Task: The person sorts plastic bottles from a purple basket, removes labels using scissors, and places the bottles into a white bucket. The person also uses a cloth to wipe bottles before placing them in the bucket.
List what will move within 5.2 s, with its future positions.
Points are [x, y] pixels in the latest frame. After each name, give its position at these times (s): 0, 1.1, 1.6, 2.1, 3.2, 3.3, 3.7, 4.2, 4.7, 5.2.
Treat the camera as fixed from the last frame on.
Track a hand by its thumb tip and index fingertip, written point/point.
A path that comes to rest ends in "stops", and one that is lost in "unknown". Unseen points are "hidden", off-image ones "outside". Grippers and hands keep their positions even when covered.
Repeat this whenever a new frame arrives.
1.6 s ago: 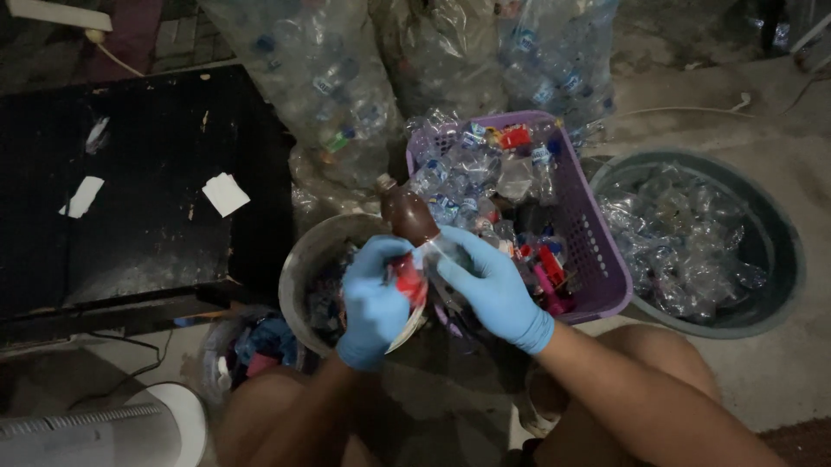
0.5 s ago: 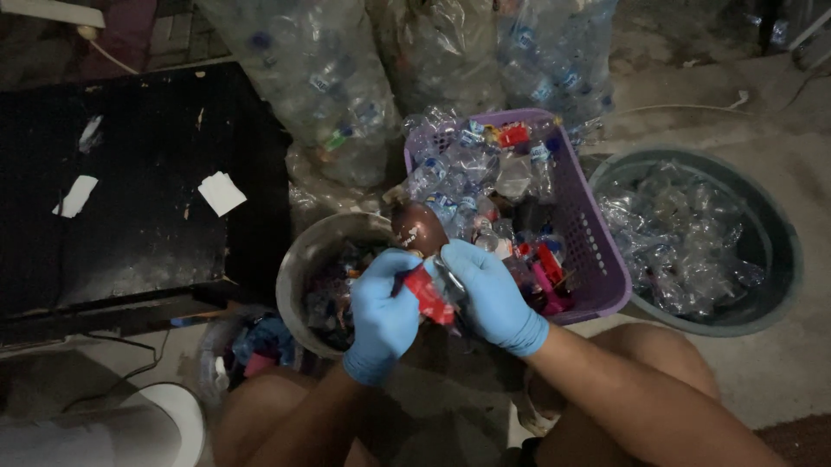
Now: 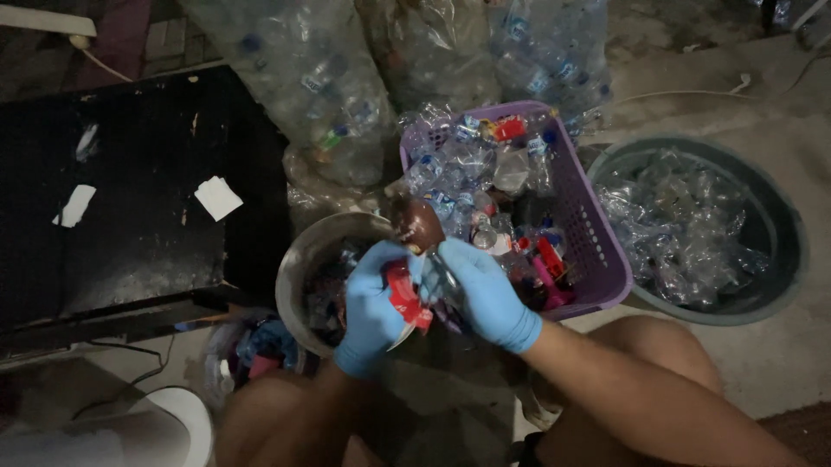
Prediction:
small clear plastic bottle: [432, 259] [443, 257] [447, 261] [446, 263] [432, 258] [431, 252] [430, 247] [434, 240] [425, 247] [434, 247]
red and brown bottle label: [408, 279] [432, 283] [429, 285] [442, 288] [421, 275] [423, 275] [420, 271] [392, 282] [423, 280] [403, 293]
left hand: [417, 265]/[409, 261] [443, 264]/[433, 280] [428, 267]/[418, 257] [447, 269]/[435, 273] [412, 252]/[411, 265] [427, 257]/[414, 260] [438, 256]/[413, 255] [384, 248]/[374, 243] [426, 251]/[405, 256] [377, 259]/[386, 240]
right hand: [441, 241]/[432, 255] [439, 243]/[431, 252] [446, 237]/[439, 262] [435, 249]/[434, 235] [435, 249]/[432, 230] [437, 248]/[435, 225] [428, 266]/[440, 228] [457, 240]/[440, 234] [433, 258]/[443, 209] [453, 263]/[434, 223]

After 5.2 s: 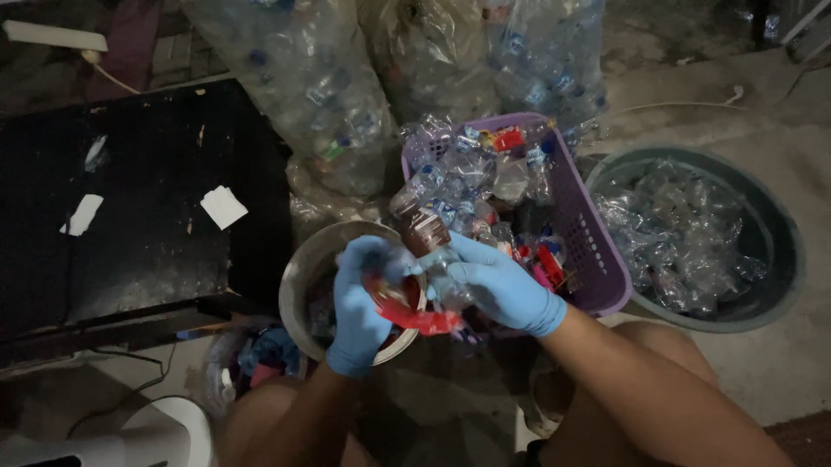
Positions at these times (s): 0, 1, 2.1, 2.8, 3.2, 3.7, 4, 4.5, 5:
small clear plastic bottle: [435, 256] [430, 264] [450, 285] [447, 289] [449, 287] [446, 276] [439, 266] stops
red and brown bottle label: [405, 301] [413, 290] [428, 314] [419, 304] [420, 314] [404, 293] [403, 287] [403, 285] [407, 269]
left hand: [380, 268]/[388, 249] [391, 274]/[392, 266] [419, 287]/[421, 288] [442, 294]/[421, 276] [433, 281]/[428, 296] [402, 261]/[411, 260] [385, 269]/[388, 249] [356, 253]/[372, 253] [415, 264]/[406, 251]
right hand: [454, 271]/[435, 232] [442, 274]/[435, 271] [442, 252]/[439, 244] [429, 256]/[430, 242] [451, 252]/[447, 259] [427, 273]/[433, 235] [443, 246]/[438, 219] [433, 269]/[426, 223] [433, 275]/[438, 220]

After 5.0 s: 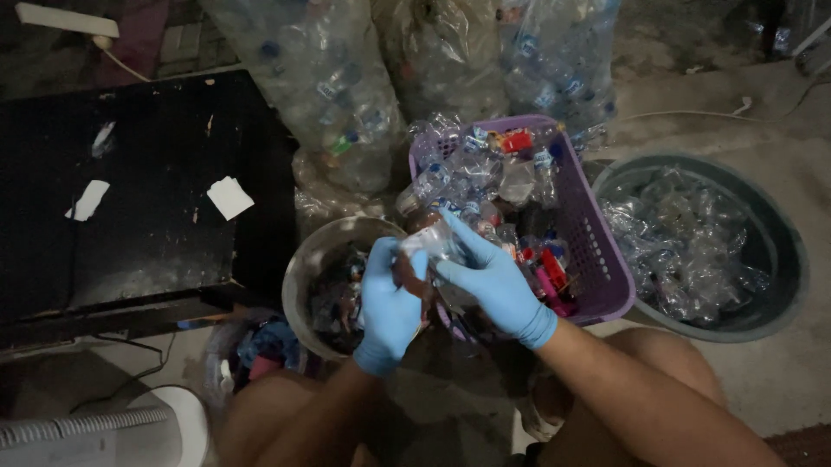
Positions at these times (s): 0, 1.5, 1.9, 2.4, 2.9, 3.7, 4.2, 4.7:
small clear plastic bottle: [441, 259] [444, 260] [443, 256] [443, 254] [437, 260] [436, 265] [436, 259] [427, 271]
red and brown bottle label: [413, 266] [407, 256] [407, 258] [426, 254] [401, 239] [396, 238] [401, 245] [372, 249]
left hand: [421, 261]/[413, 247] [405, 241]/[407, 242] [409, 247]/[405, 241] [451, 265]/[406, 245] [394, 247]/[388, 253] [373, 232]/[377, 218] [407, 245]/[396, 238] [386, 248]/[375, 238]
right hand: [440, 272]/[446, 218] [437, 275]/[442, 228] [428, 278]/[440, 212] [442, 274]/[440, 221] [447, 276]/[440, 217] [448, 276]/[434, 241] [434, 291]/[436, 227] [439, 294]/[427, 247]

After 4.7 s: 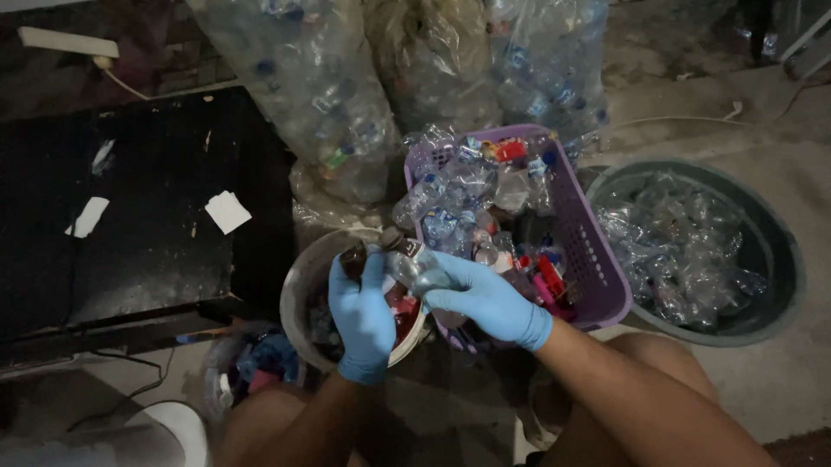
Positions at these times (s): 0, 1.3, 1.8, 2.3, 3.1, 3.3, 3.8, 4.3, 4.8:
small clear plastic bottle: [422, 276] [437, 290] [434, 279] [447, 263] [418, 285] [423, 301] [413, 301] [413, 284] [411, 274]
left hand: [381, 255]/[371, 245] [389, 254]/[385, 260] [392, 242]/[381, 238] [380, 241]/[367, 227] [410, 234]/[412, 223] [403, 259]/[437, 259] [419, 277]/[423, 267] [432, 272]/[428, 268] [427, 256]/[419, 250]
right hand: [434, 299]/[422, 253] [427, 277]/[426, 240] [414, 297]/[439, 233] [440, 248]/[446, 222] [421, 253]/[397, 278] [426, 319]/[409, 330] [416, 341]/[413, 342] [411, 324]/[410, 329] [404, 298]/[410, 299]

